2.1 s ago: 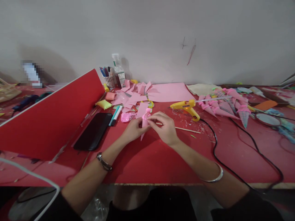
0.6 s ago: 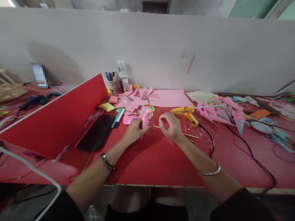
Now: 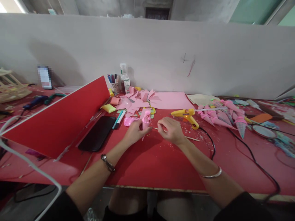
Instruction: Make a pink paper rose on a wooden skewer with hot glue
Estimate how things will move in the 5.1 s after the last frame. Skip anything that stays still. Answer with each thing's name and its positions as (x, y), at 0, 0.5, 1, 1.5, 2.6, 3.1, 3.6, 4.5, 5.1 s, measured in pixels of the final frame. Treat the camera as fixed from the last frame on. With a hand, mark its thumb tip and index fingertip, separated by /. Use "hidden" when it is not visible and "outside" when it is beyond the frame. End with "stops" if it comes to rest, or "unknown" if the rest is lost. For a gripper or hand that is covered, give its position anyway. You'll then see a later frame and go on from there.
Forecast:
left hand: (151, 127)/(144, 129) (152, 126)/(145, 128) (150, 124)/(145, 125) (149, 123)/(144, 127) (150, 122)/(151, 123) (150, 124)/(152, 123) (152, 125)/(151, 126) (152, 123)/(148, 126) (153, 124)/(147, 128)
right hand: (159, 124)/(157, 128) (159, 125)/(157, 128) (158, 125)/(157, 130) (157, 125)/(157, 130) (153, 125)/(149, 123) (151, 123)/(149, 122) (156, 121)/(155, 122) (152, 125)/(148, 123) (151, 125)/(149, 125)

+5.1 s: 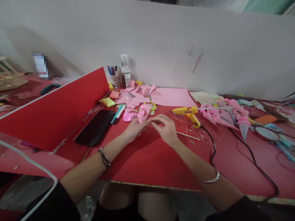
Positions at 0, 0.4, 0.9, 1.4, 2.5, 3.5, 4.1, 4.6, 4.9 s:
pink paper cone with clay topping: (142, 118) (142, 118) (141, 118) (144, 119) (145, 120) (146, 120) stops
left hand: (153, 121)/(146, 125) (154, 120)/(147, 124) (152, 118)/(144, 122) (155, 122)/(147, 125) (157, 124)/(150, 126) (158, 124)/(151, 126) (157, 125)/(152, 127) stops
right hand: (151, 122)/(149, 122) (152, 122)/(151, 123) (156, 118)/(154, 119) (154, 120)/(156, 123) (155, 119)/(155, 119) (153, 121)/(151, 121) stops

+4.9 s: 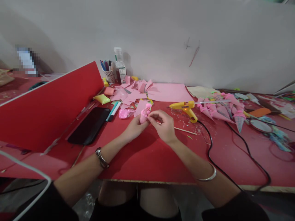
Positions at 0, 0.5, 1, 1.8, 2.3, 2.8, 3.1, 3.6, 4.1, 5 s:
pink paper cone with clay topping: (144, 117) (144, 117) (141, 115) (142, 115) (143, 115) (143, 116) (143, 116) (144, 116) (145, 116) (146, 125)
left hand: (152, 121)/(149, 122) (151, 120)/(148, 123) (151, 119)/(147, 120) (152, 120)/(146, 122) (153, 121)/(144, 124) (154, 122)/(145, 124) (153, 122)/(145, 126) (153, 122)/(145, 126) (153, 126)/(147, 125) (133, 118)/(130, 110)
right hand: (149, 117)/(148, 117) (149, 117)/(148, 118) (154, 114)/(151, 114) (152, 116)/(150, 114) (150, 116)/(148, 117) (149, 117)/(147, 115) (149, 117)/(148, 118) (150, 117)/(149, 118) (146, 122)/(151, 106) (144, 125)/(147, 116)

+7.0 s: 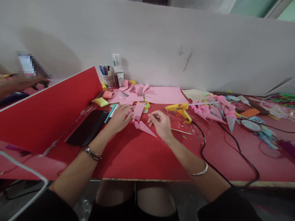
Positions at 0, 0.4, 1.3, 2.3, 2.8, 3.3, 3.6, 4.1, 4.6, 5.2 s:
plastic bag of bright pink clay: (129, 114) (123, 112) (123, 112) (123, 112) (122, 111) (128, 112) (138, 116) (141, 117) (142, 117) (125, 114)
left hand: (132, 113)/(134, 110) (141, 128)/(142, 122) (141, 124)/(144, 118) (141, 125)/(144, 120) (137, 117)/(138, 110) (130, 112)/(131, 112) (138, 115)/(136, 118) (142, 121)/(141, 122) (142, 121)/(140, 123) (134, 113)/(136, 113)
right hand: (149, 114)/(150, 118) (150, 114)/(147, 113) (143, 120)/(140, 119) (144, 119)/(142, 120) (148, 116)/(144, 118) (147, 117)/(144, 117) (145, 118)/(143, 116) (147, 119)/(144, 114) (148, 116)/(146, 116) (148, 116)/(147, 115)

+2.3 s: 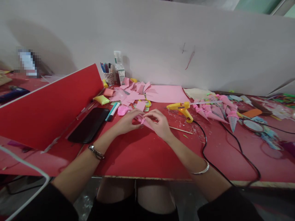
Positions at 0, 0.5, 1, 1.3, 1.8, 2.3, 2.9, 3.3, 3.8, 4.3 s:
pink paper cone with clay topping: (146, 123) (146, 130) stops
plastic bag of bright pink clay: (124, 110) (123, 109) (129, 110) (139, 114) (142, 115) (144, 116) (126, 112) (121, 114) stops
left hand: (142, 124)/(145, 118) (138, 116)/(140, 108) (131, 110)/(132, 110) (139, 114)/(137, 116) (143, 119)/(142, 121) (143, 119)/(141, 121) (135, 112)/(138, 112) (146, 118)/(144, 122) (138, 111)/(136, 111) (135, 108)/(132, 117)
right hand: (146, 117)/(143, 118) (149, 114)/(145, 116) (148, 115)/(146, 116) (146, 117)/(144, 115) (148, 118)/(145, 113) (150, 115)/(147, 115) (149, 114)/(148, 113) (147, 117)/(144, 117) (146, 117)/(147, 117) (148, 115)/(149, 117)

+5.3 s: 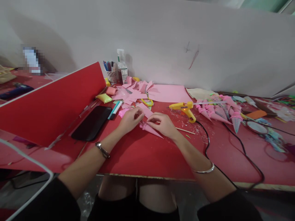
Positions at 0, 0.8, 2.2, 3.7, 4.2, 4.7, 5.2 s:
left hand: (144, 114)/(143, 117) (145, 115)/(143, 117) (148, 117)/(144, 127) (142, 118)/(145, 120) stops
right hand: (148, 122)/(146, 124) (146, 123)/(145, 125) (148, 118)/(146, 117) (148, 124)/(147, 125) stops

